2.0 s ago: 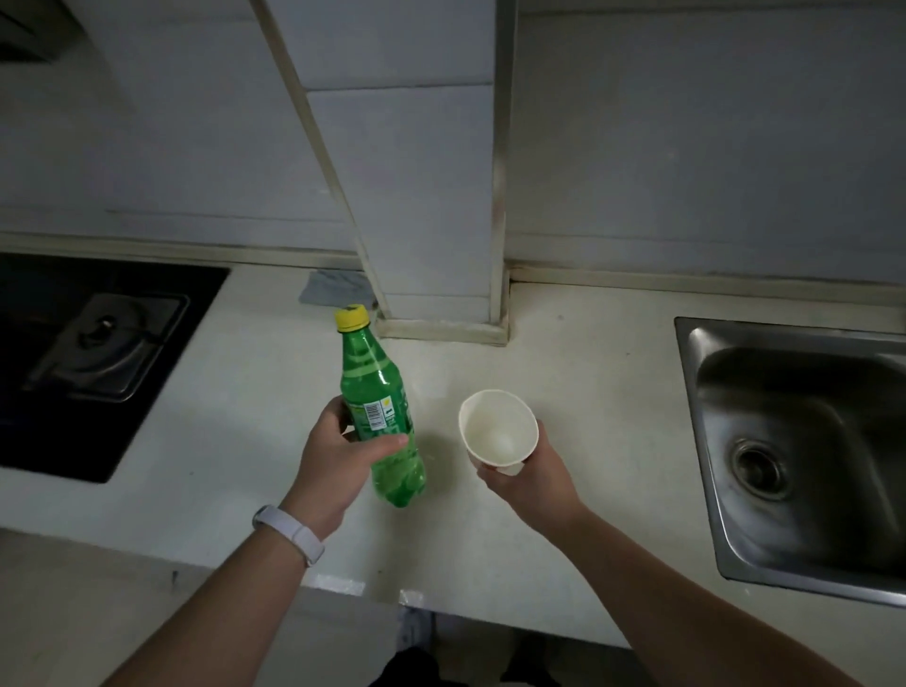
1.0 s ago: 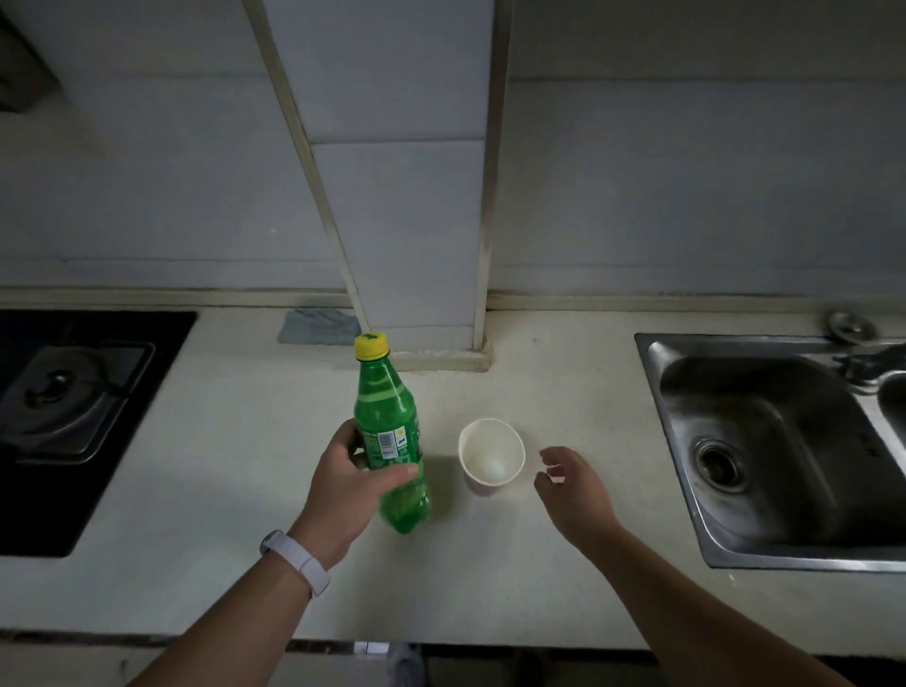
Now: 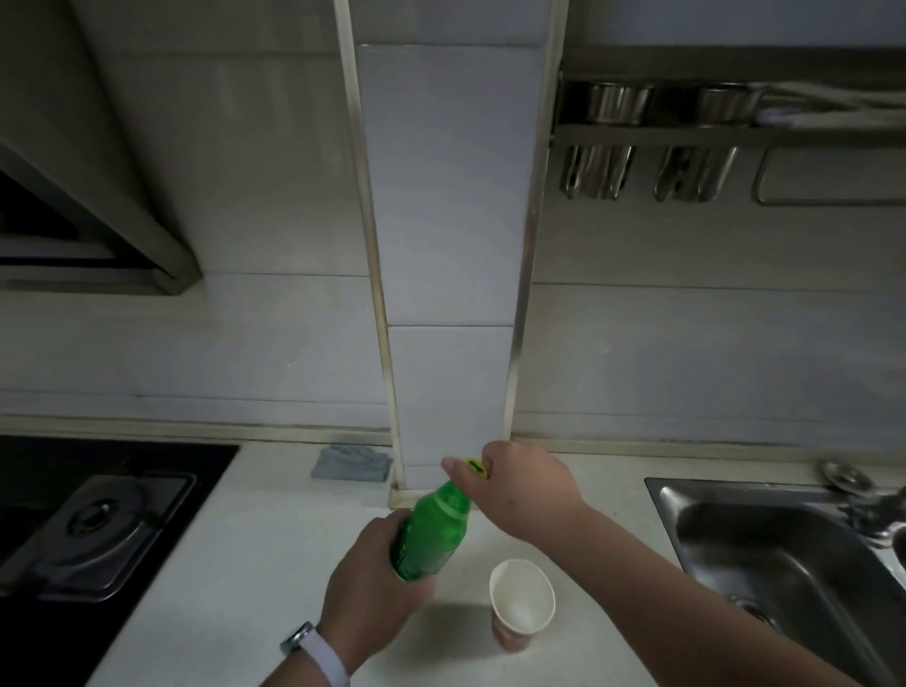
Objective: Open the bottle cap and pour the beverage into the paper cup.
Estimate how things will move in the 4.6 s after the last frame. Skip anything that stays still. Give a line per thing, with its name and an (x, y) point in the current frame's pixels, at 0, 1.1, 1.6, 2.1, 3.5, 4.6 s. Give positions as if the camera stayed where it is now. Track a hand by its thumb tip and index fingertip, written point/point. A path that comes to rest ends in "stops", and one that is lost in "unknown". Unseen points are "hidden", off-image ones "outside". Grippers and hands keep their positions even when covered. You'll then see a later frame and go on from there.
green plastic soda bottle: (429, 540) (441, 553) (446, 565) (439, 574) (447, 583) (434, 608)
yellow bottle cap: (473, 467) (477, 466) (476, 476) (473, 495) (492, 512) (576, 541)
left hand: (438, 578)/(432, 527) (455, 593)/(448, 540) (458, 605)/(452, 547) (451, 613)/(445, 553) (457, 622)/(452, 566) (426, 644)/(427, 600)
right hand: (447, 455)/(495, 488) (445, 477)/(481, 469) (452, 488)/(475, 473) (467, 518)/(448, 500) (477, 519)/(482, 504) (569, 554)/(565, 535)

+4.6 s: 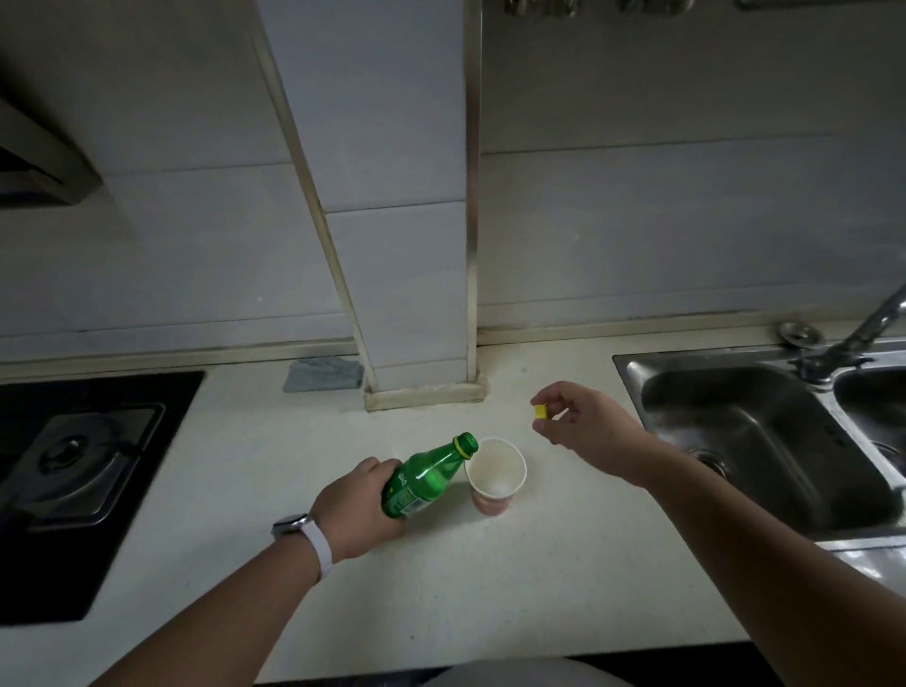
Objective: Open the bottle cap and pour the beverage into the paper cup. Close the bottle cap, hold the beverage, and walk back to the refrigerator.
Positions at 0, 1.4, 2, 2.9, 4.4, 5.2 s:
green plastic soda bottle: (412, 487) (413, 483) (408, 482) (409, 478) (419, 462) (415, 477)
yellow bottle cap: (541, 411) (550, 428) (539, 433) (538, 443) (538, 459) (462, 415)
left hand: (407, 517)/(405, 481) (402, 513)/(403, 477) (394, 508)/(397, 469) (391, 502)/(396, 463) (406, 491)/(413, 446) (420, 510)/(419, 458)
right hand: (534, 423)/(530, 407) (545, 439)/(542, 421) (533, 443)/(531, 426) (532, 451)/(531, 436) (530, 470)/(533, 454) (464, 427)/(451, 399)

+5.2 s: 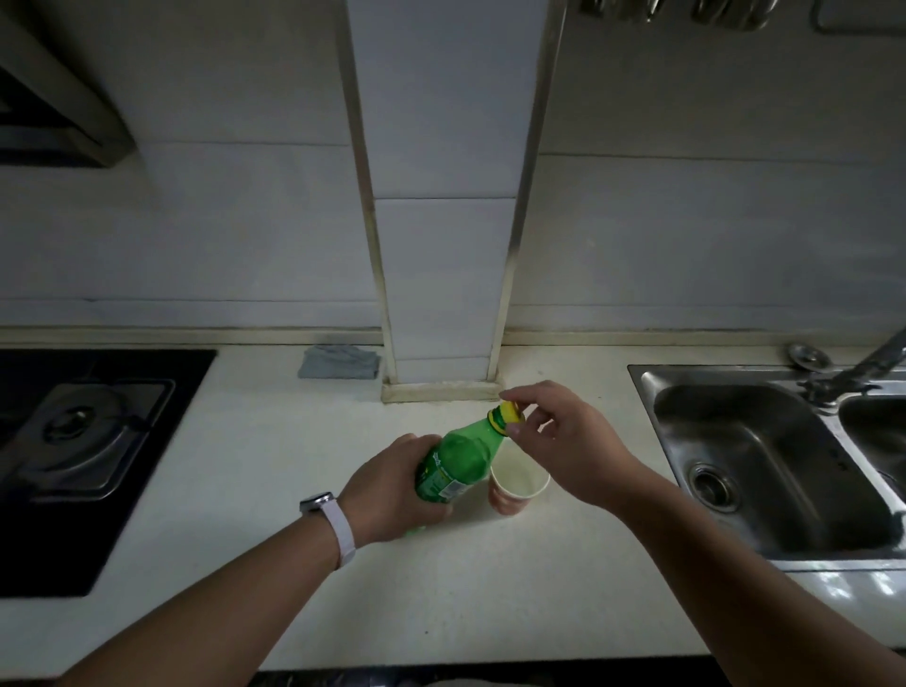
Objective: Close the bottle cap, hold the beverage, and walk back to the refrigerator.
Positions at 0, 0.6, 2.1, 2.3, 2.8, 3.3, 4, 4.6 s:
green plastic soda bottle: (449, 472) (444, 476) (456, 483) (453, 481) (459, 486) (458, 472) (464, 454) (518, 376)
yellow bottle cap: (508, 412) (494, 420) (512, 436) (506, 431) (508, 439) (503, 412) (498, 386) (499, 263)
left hand: (454, 504)/(452, 453) (452, 509)/(445, 461) (457, 517)/(455, 472) (455, 513)/(451, 476) (461, 518)/(457, 480) (462, 506)/(458, 468) (474, 496)/(472, 442) (549, 420)/(519, 367)
right hand: (509, 424)/(498, 395) (475, 448)/(472, 387) (515, 445)/(496, 422) (499, 440)/(495, 423) (496, 454)/(485, 419) (493, 415)/(500, 406) (532, 408)/(522, 401) (552, 388)/(525, 409)

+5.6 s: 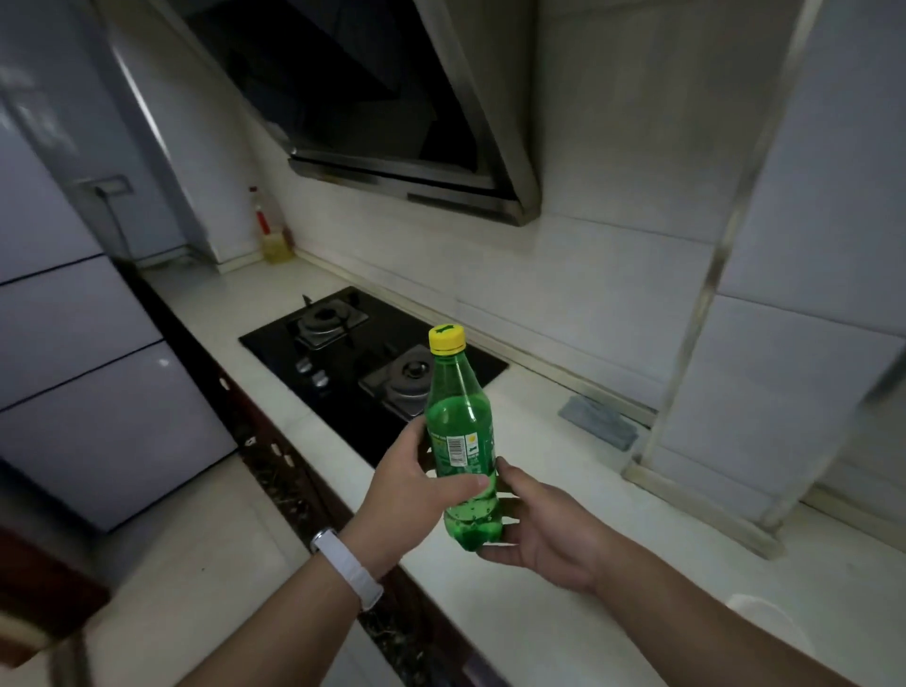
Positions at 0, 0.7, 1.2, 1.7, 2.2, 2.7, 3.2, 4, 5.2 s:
green plastic soda bottle: (462, 442) (108, 449) outside (24, 362) (3, 364) outside outside outside outside
yellow bottle cap: (446, 339) (68, 367) outside outside outside outside outside outside outside
upper refrigerator door: (34, 205) (34, 205) (34, 205) (34, 205) (34, 205) (34, 205) (34, 205) (34, 205) outside
left hand: (485, 483)/(463, 426) (134, 479)/(114, 434) (30, 460)/(0, 427) (52, 375)/(29, 358) (25, 377)/(8, 361) outside outside outside outside
right hand: (497, 458)/(468, 478) (164, 454)/(153, 477) (60, 446)/(53, 473) (65, 372)/(56, 394) (34, 369)/(34, 388) outside outside outside outside

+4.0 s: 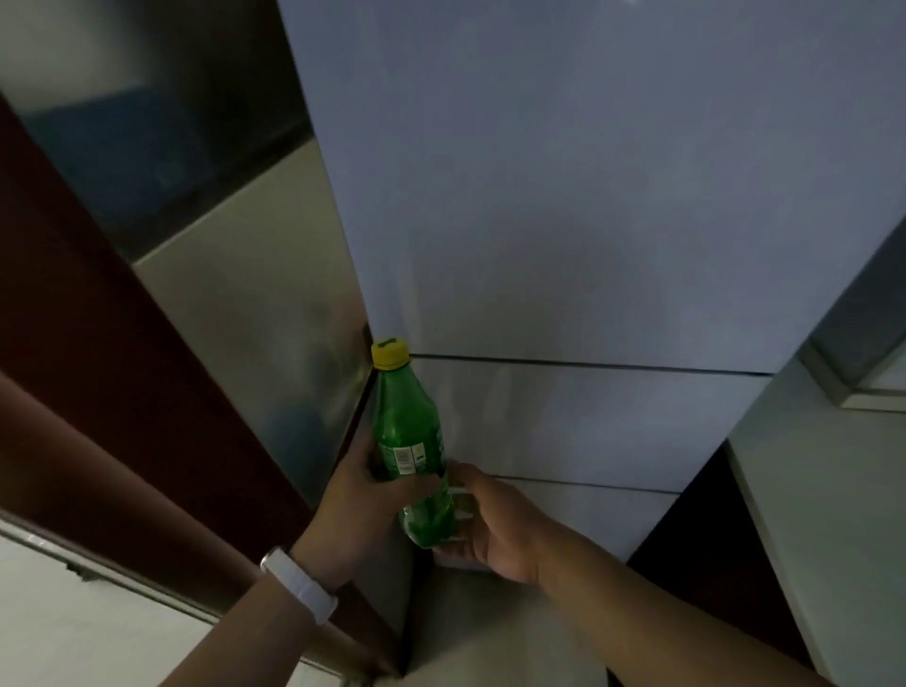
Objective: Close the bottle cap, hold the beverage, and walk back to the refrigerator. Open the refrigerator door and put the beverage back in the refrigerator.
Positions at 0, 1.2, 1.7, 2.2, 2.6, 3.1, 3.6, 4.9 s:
green plastic soda bottle: (411, 448) (342, 402) (308, 439) (268, 521) (211, 563) outside outside outside
yellow bottle cap: (389, 353) (308, 314) (253, 338) (226, 399) (200, 403) (333, 558) outside outside
upper refrigerator door: (587, 181) (558, 116) (539, 146) (589, 169) (673, 185) (811, 249) outside outside
left hand: (430, 488)/(419, 432) (386, 430)/(354, 388) (359, 468)/(308, 415) (309, 584)/(290, 490) (244, 656)/(237, 544) outside outside outside
right hand: (439, 467)/(421, 484) (359, 283)/(368, 271) (353, 324)/(360, 322) (326, 382)/(348, 395) (348, 500)/(366, 536) outside outside unknown

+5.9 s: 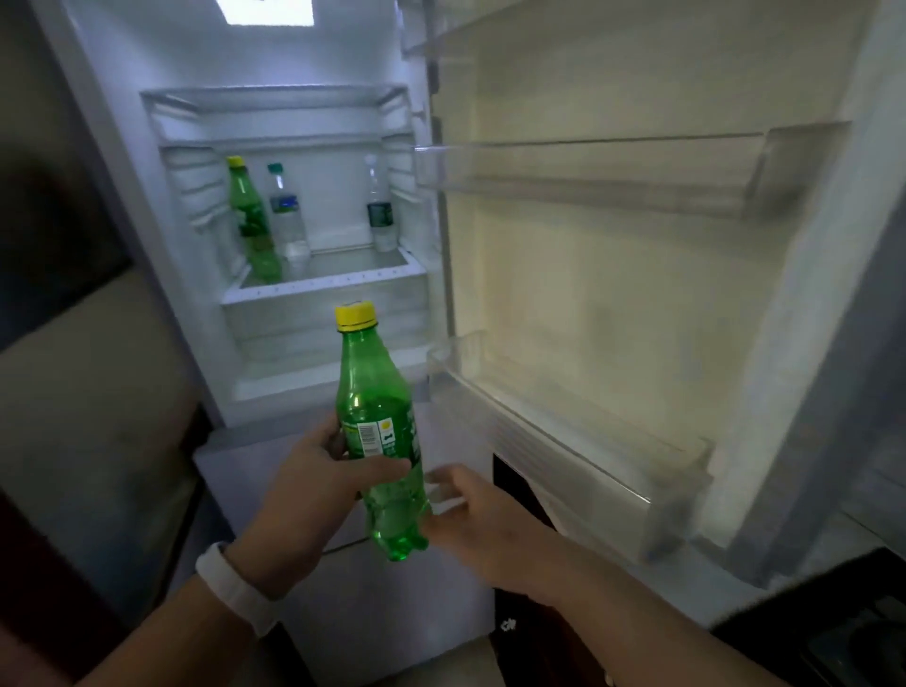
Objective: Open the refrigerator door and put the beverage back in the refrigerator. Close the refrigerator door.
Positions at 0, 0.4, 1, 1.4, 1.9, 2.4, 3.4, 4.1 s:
green plastic soda bottle: (379, 432) (318, 367) (301, 263) (302, 215) stops
yellow bottle cap: (355, 316) (293, 277) (278, 190) (285, 149) (292, 154) stops
left hand: (409, 481)/(395, 427) (331, 394)/(327, 356) (313, 281)/(309, 261) (316, 232)/(308, 213) (320, 226)/(310, 208) (321, 221)/(310, 207) (282, 287)/(275, 278) (301, 403)/(305, 391)
right hand: (401, 515)/(415, 480) (329, 428)/(340, 423) (315, 313)/(318, 308) (315, 264)/(318, 261) (319, 254)/(313, 248) (319, 251)/(315, 247) (312, 278)/(321, 266) (348, 394)/(360, 386)

